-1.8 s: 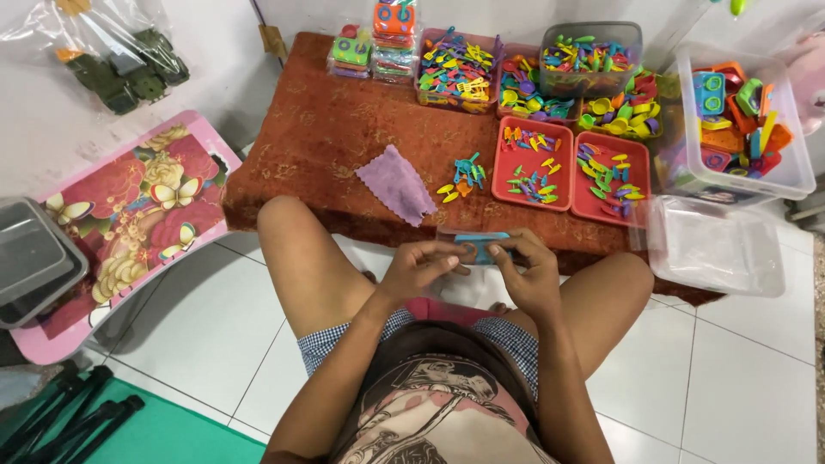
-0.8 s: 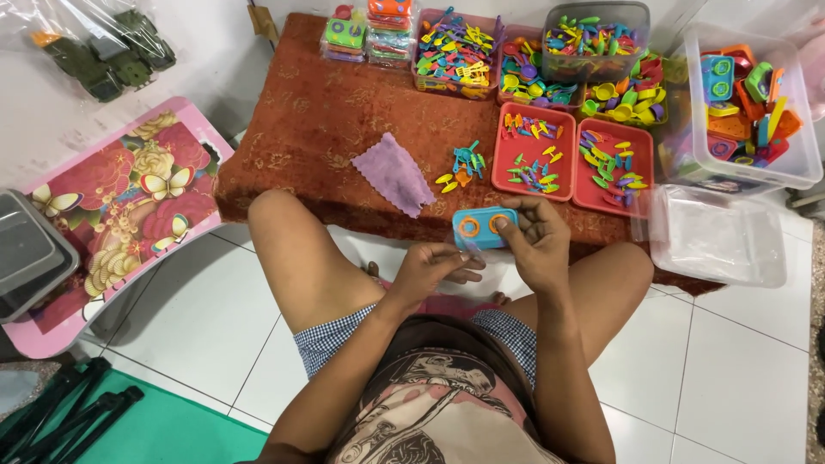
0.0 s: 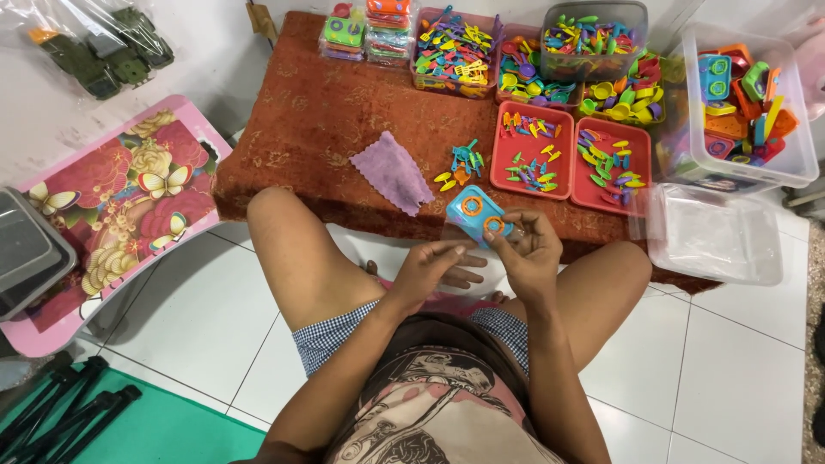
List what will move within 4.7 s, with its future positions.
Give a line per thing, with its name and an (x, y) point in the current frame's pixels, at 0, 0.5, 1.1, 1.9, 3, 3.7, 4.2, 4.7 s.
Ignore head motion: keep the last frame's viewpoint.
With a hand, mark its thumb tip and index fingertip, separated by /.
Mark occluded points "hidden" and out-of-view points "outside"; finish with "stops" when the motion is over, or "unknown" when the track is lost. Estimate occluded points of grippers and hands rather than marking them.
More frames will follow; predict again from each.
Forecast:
blue toy stove: (478, 215) (484, 234) (479, 249) (469, 250) (475, 238) (468, 233) (475, 241) (471, 245)
clear plastic bag: (464, 250) (468, 256) (474, 250) (478, 236) (479, 233) (469, 229) (471, 231) (472, 220)
left hand: (466, 250)/(475, 248) (459, 250)/(470, 251) (469, 247)/(477, 243) (461, 223)/(470, 237) (465, 234)/(464, 229) (467, 242)/(462, 231) (465, 241)/(465, 233) (465, 235)/(454, 203)
right hand: (487, 235)/(506, 220) (497, 240)/(510, 228) (495, 237)/(495, 230) (482, 250)/(487, 230) (486, 232)/(485, 226) (484, 227)/(485, 223) (483, 223)/(485, 219) (496, 208)/(498, 206)

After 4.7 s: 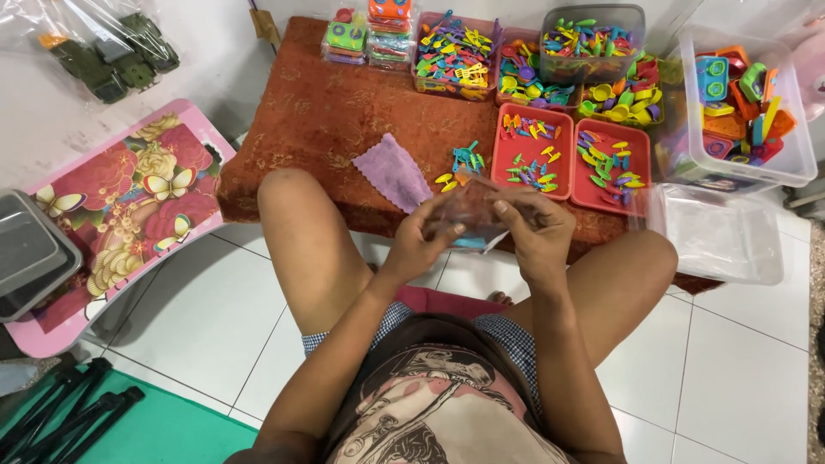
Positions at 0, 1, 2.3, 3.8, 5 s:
blue toy stove: (470, 241) (415, 264) (422, 275) (444, 295) (458, 283)
clear plastic bag: (472, 217) (392, 220) (413, 217) (465, 245) (468, 231)
pair of yellow toy pieces: (446, 182) (446, 182) (446, 182) (481, 212) (479, 226)
blue toy utensils: (467, 159) (467, 159) (433, 157) (423, 156) (423, 156)
left hand: (465, 232)/(454, 200) (400, 215)/(401, 197) (417, 221)/(427, 210) (465, 248)/(480, 227) (464, 275)/(478, 261)
right hand: (494, 204)/(497, 202) (468, 179)/(469, 170) (455, 162)/(453, 152) (488, 200)/(475, 202) (494, 200)/(492, 191)

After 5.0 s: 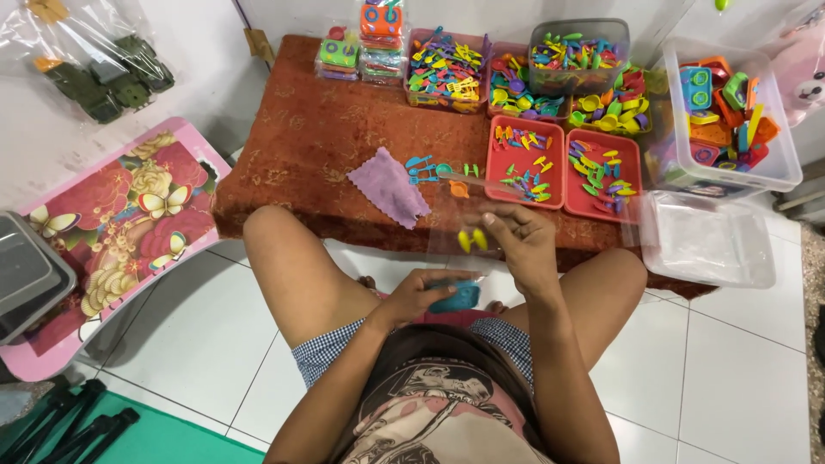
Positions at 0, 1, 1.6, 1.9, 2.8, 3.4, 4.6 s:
blue toy stove: (452, 296) (459, 264) (459, 248) (459, 261) (443, 272) (442, 272) (405, 237)
clear plastic bag: (462, 245) (487, 202) (491, 192) (474, 199) (467, 215) (462, 217) (385, 192)
pair of yellow toy pieces: (472, 240) (463, 242) (459, 230) (461, 239) (445, 260) (447, 275) (408, 236)
left hand: (459, 288)/(473, 274) (459, 263)/(469, 245) (443, 235)/(463, 220) (444, 248)/(458, 234) (431, 262)/(443, 251) (427, 260)/(442, 250) (402, 228)/(408, 218)
right hand: (486, 214)/(483, 205) (474, 225)/(473, 217) (468, 222)/(470, 205) (473, 223)/(472, 214) (453, 250)/(454, 241) (451, 249)/(452, 234) (457, 166)/(453, 160)

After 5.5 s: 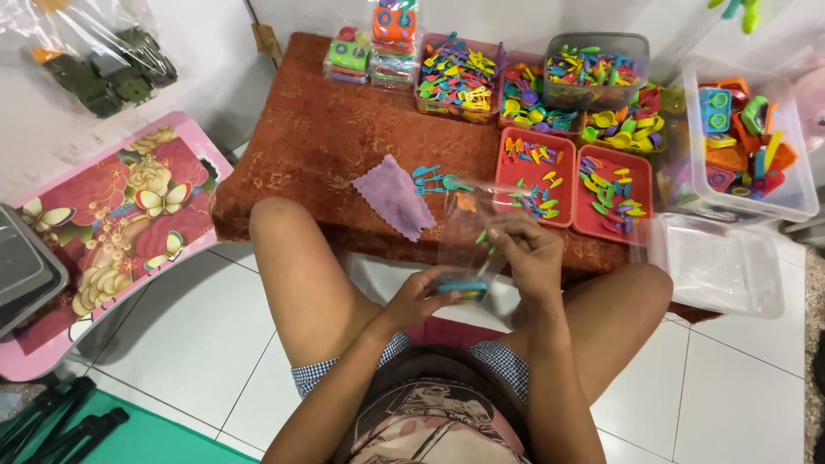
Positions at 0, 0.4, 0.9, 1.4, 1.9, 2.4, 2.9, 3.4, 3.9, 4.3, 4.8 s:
blue toy stove: (462, 290) hidden hidden hidden (460, 316) (474, 292) (467, 296) (458, 292) stops
clear plastic bag: (470, 242) (481, 252) (495, 275) (482, 281) (479, 277) (490, 257) (471, 251) (480, 235) (476, 229) (475, 230) (463, 238)
pair of green toy pieces: (486, 241) (484, 264) (512, 249) (487, 272) (474, 268) (493, 244) (461, 282) (460, 271) stops
left hand: (458, 298)/(464, 273) (455, 257)/(469, 243) (489, 283)/(499, 274) (475, 283)/(485, 268) (465, 273)/(475, 261) (462, 302)/(473, 282) (450, 287)/(459, 279) (449, 290)/(455, 271) (446, 276)/(455, 266) stops
right hand: (488, 233)/(492, 229) (490, 260)/(494, 252) (515, 255)/(523, 243) (486, 272)/(488, 264) (481, 273)/(479, 255) (502, 241)/(490, 232) (494, 253)/(494, 229) (471, 274)/(474, 261) (470, 273)/(474, 259) (466, 273)/(471, 259) (464, 273)/(469, 264)

